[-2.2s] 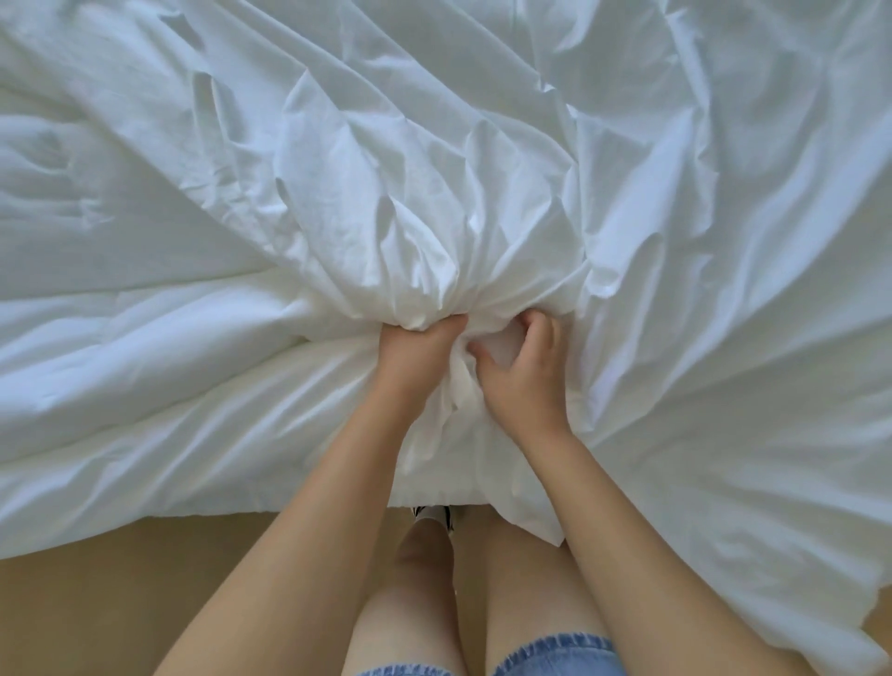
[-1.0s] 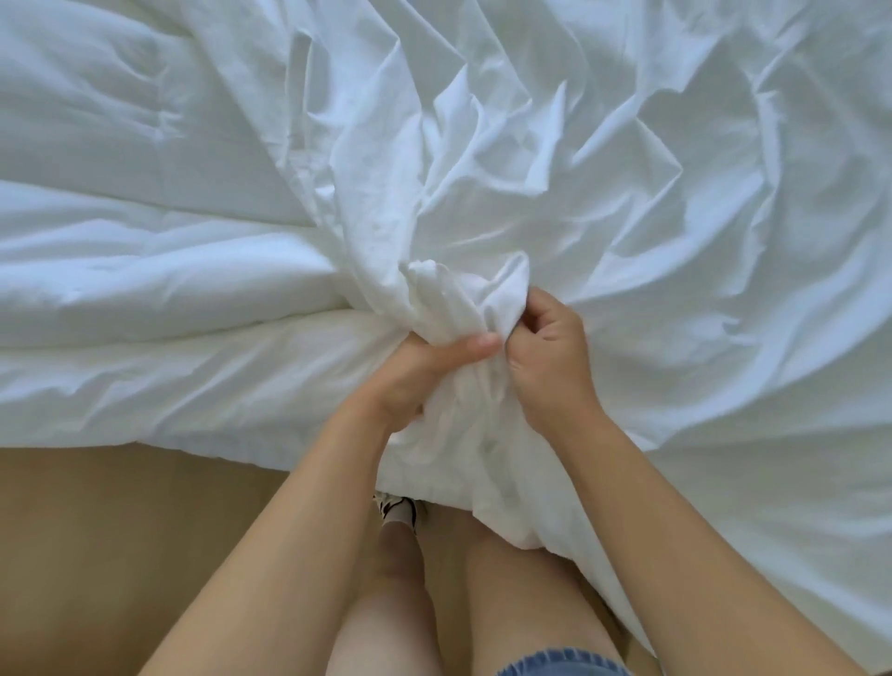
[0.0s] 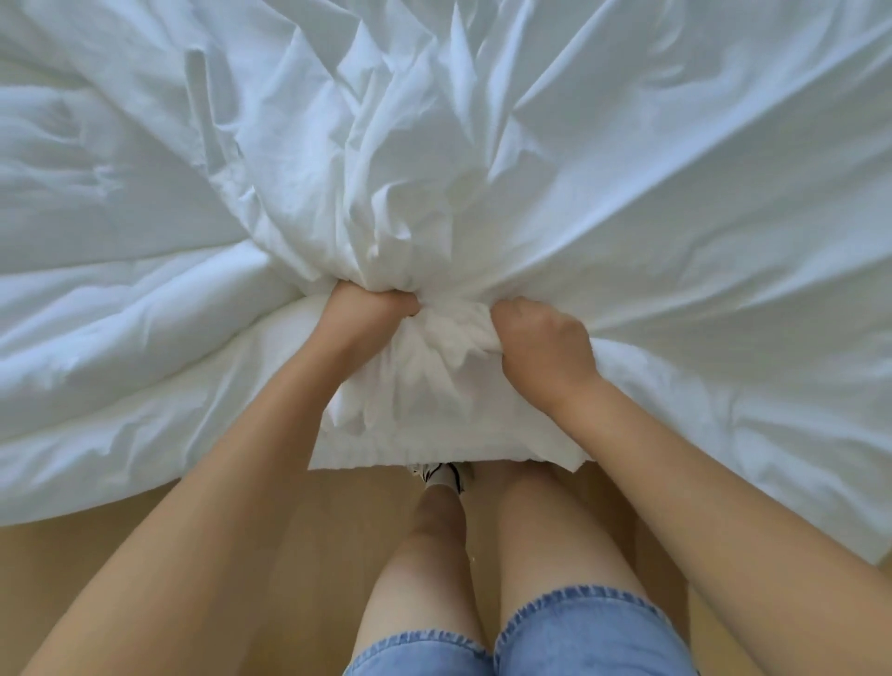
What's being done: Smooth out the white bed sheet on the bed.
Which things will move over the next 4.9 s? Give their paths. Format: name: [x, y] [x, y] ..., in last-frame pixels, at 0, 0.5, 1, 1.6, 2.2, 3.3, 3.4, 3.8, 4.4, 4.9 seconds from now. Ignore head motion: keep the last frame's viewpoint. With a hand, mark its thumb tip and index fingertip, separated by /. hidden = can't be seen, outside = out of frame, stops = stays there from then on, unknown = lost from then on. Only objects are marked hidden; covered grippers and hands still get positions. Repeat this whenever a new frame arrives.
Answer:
white duvet cover sheet: [530, 209] [485, 214] [371, 240] [171, 282] [66, 290] outside outside outside outside outside
left hand: [419, 306]/[411, 296] [320, 335]/[313, 292] [244, 388]/[234, 357] outside outside outside outside outside outside outside
right hand: [540, 353]/[516, 334] [523, 336]/[522, 349] [338, 396]/[351, 337] [370, 330]/[359, 303] [110, 340]/[102, 324] outside outside outside outside outside

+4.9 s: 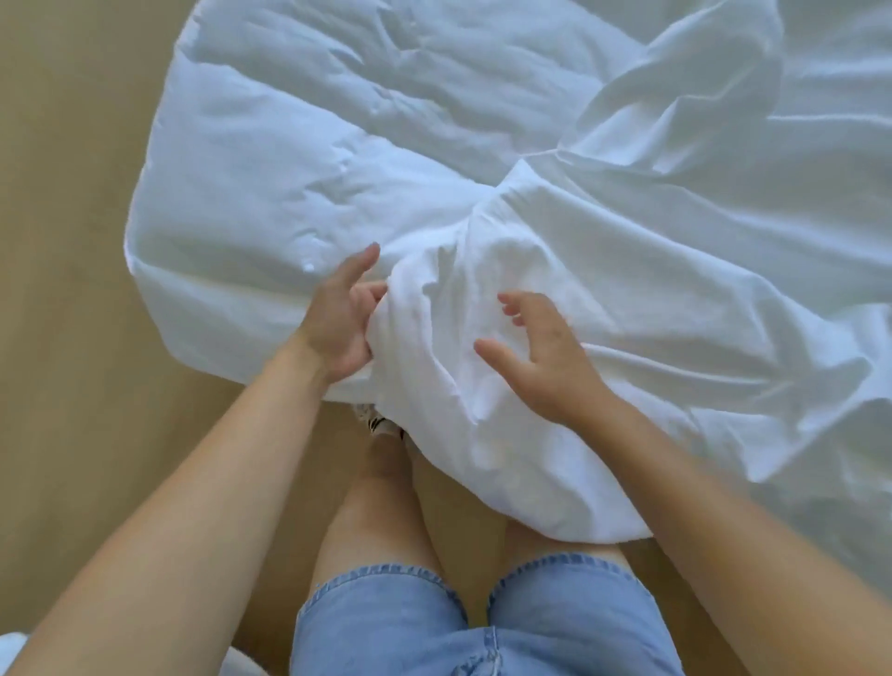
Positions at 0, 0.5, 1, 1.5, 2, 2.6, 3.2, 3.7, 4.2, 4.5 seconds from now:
white duvet cover sheet: [655, 307] [609, 243] [562, 253] [548, 266] [562, 251] [493, 212] [398, 198] [344, 151] stops
white quilted duvet: [334, 160] [334, 160] [334, 160] [334, 160] [334, 160] [334, 160] [334, 160] [307, 45] [395, 54] [685, 38]
left hand: [387, 254]/[432, 285] [349, 313]/[359, 293] [391, 411]/[410, 394] [366, 333]/[399, 325] [377, 346]/[398, 367] [165, 260]/[172, 286] [208, 206]/[192, 202] [113, 173]/[106, 168] outside/[216, 6] outside
right hand: [474, 342]/[496, 299] [347, 233]/[351, 221] [444, 383]/[422, 325] [473, 355]/[465, 342] [486, 345]/[474, 344] [660, 310]/[666, 326] [212, 205]/[242, 182] [58, 78]/[160, 93] [387, 36]/[371, 22] outside

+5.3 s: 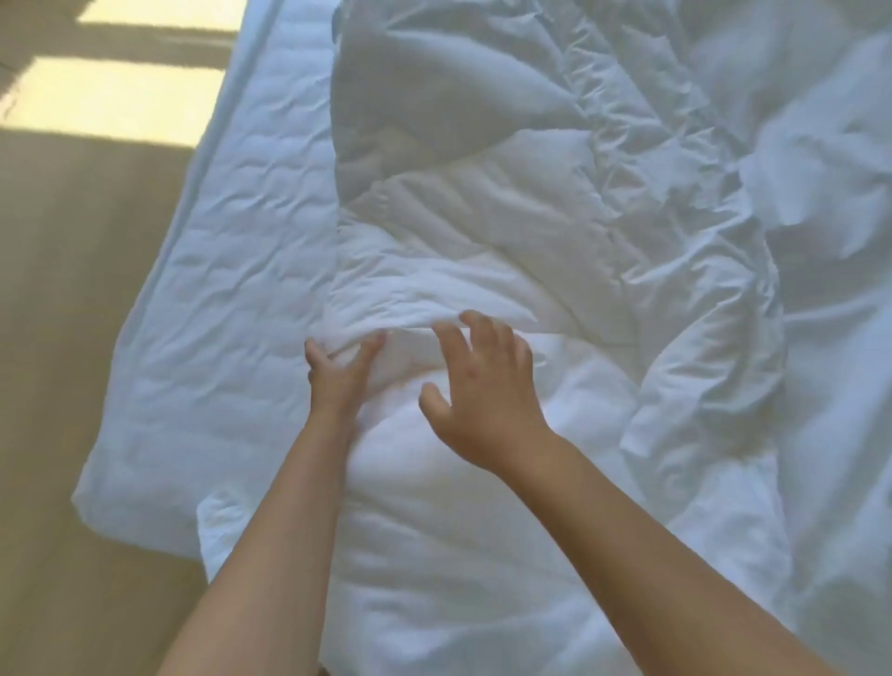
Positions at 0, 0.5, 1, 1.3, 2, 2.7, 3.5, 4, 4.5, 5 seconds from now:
white duvet cover sheet: [829, 307] [829, 307] [829, 307] [829, 307] [829, 307] [829, 307] [829, 307] [598, 215] [364, 309] [188, 307]
white quilted duvet: [544, 321] [462, 223] [584, 214] [775, 242] [829, 216] outside [775, 350] stops
left hand: [381, 332]/[313, 334] [386, 316]/[381, 311] [723, 280]/[706, 217] outside [753, 33]/[713, 37] outside [719, 204]/[703, 147] [533, 327]/[544, 341] [413, 260]/[427, 253] [331, 265]/[394, 219]
right hand: [425, 379]/[434, 316] [350, 285]/[371, 210] [693, 127]/[689, 108] outside outside outside [869, 188]/outside [539, 322]/[547, 315] [301, 376]/[301, 377] [199, 380]/[247, 389]

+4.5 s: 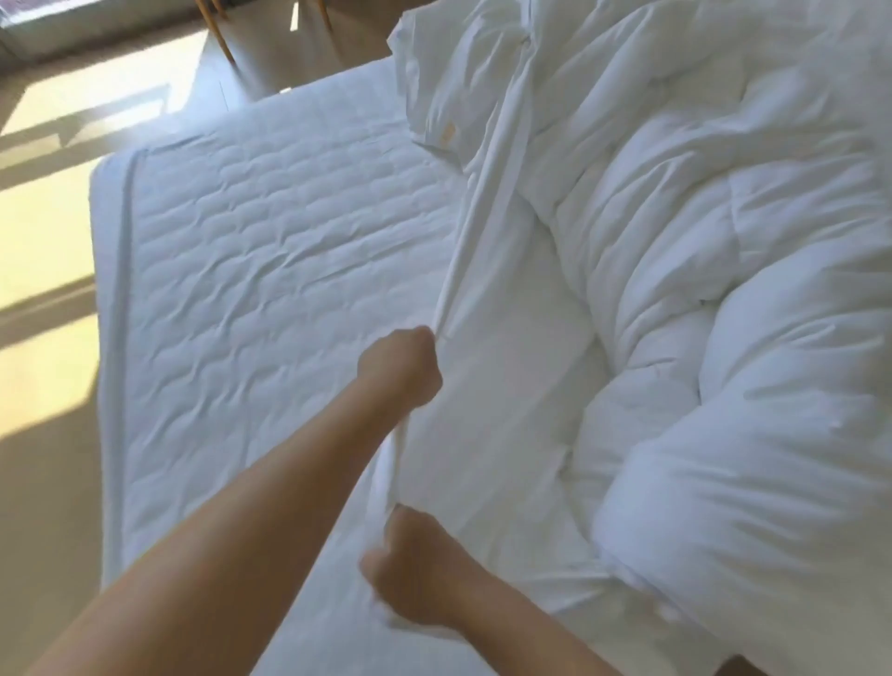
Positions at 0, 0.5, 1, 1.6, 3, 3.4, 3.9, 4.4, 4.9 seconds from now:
white duvet cover sheet: [495, 390] [334, 492] [262, 372] [108, 257] [232, 169] [236, 157] [176, 198] [215, 283] [205, 338]
left hand: [410, 362]/[415, 350] [334, 414]/[377, 335] [303, 346]/[298, 309] [286, 282]/[326, 281] [318, 221]/[345, 216] [306, 199]/[288, 191] [213, 254]/[191, 243] [188, 285]/[182, 282] [117, 414]/[148, 405]
right hand: [376, 541]/[373, 544] [266, 630]/[319, 602] [322, 482]/[310, 501] [193, 397]/[184, 409] [309, 266]/[307, 277] [335, 267]/[352, 278] [271, 372]/[252, 370] [234, 460]/[239, 483] [163, 501]/[139, 512]

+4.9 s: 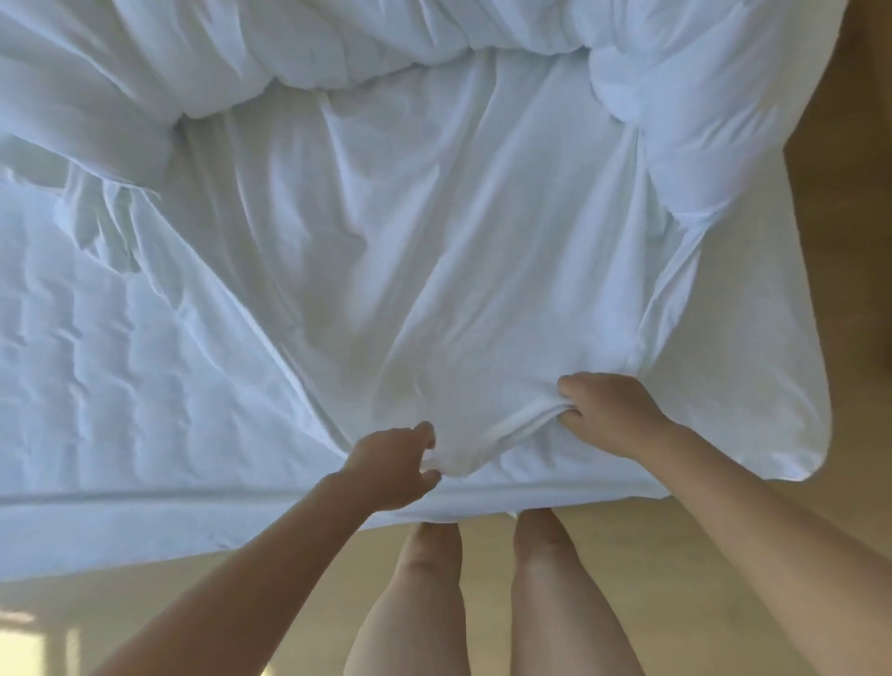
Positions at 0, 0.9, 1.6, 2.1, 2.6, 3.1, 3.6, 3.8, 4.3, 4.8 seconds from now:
white duvet cover sheet: [446, 265] [465, 282] [476, 276] [436, 265] [274, 60] stops
white quilted duvet: [446, 28] [446, 28] [446, 28] [446, 28] [446, 28] [137, 17] [192, 106] [182, 107] [146, 139] [344, 367]
left hand: [439, 463]/[428, 439] [671, 477]/[661, 488] [285, 326]/[310, 275] [153, 286]/[111, 312] outside outside outside outside outside [72, 369]/[51, 313]
right hand: [558, 403]/[580, 408] [761, 427]/[759, 428] [426, 389]/[428, 352] [251, 337]/[259, 337] outside [46, 178]/[74, 170] [67, 231]/[94, 229] [69, 300]/[90, 260] outside [235, 287]/[288, 266]

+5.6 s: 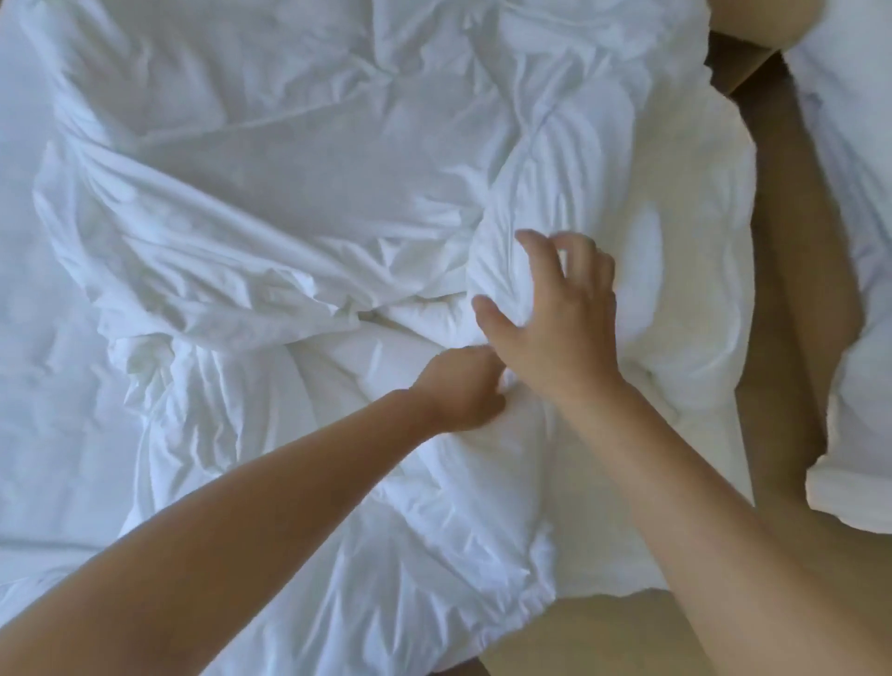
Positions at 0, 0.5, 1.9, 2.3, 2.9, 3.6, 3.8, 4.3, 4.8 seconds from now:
white duvet cover sheet: [334, 167] [334, 167] [480, 232] [490, 285] [479, 315] [443, 200] [431, 179] [428, 196] [447, 281]
white quilted duvet: [446, 460] [572, 400] [616, 485] [616, 485] [616, 485] [547, 533] [477, 500] [398, 527] [398, 527]
left hand: [500, 382]/[508, 359] [553, 393]/[537, 335] [641, 369]/[650, 350] [701, 487]/[701, 449] [668, 536]/[657, 512] [553, 367]/[540, 334] [446, 340]/[442, 293] [379, 315]/[343, 303] [463, 438]/[462, 401]
right hand: [486, 291]/[523, 234] [503, 483]/[515, 455] [662, 410]/[689, 388] [777, 579]/[786, 542] [719, 569]/[716, 549] [592, 420]/[601, 355] [563, 410]/[558, 384] [470, 363]/[472, 334] [531, 613]/[574, 636]

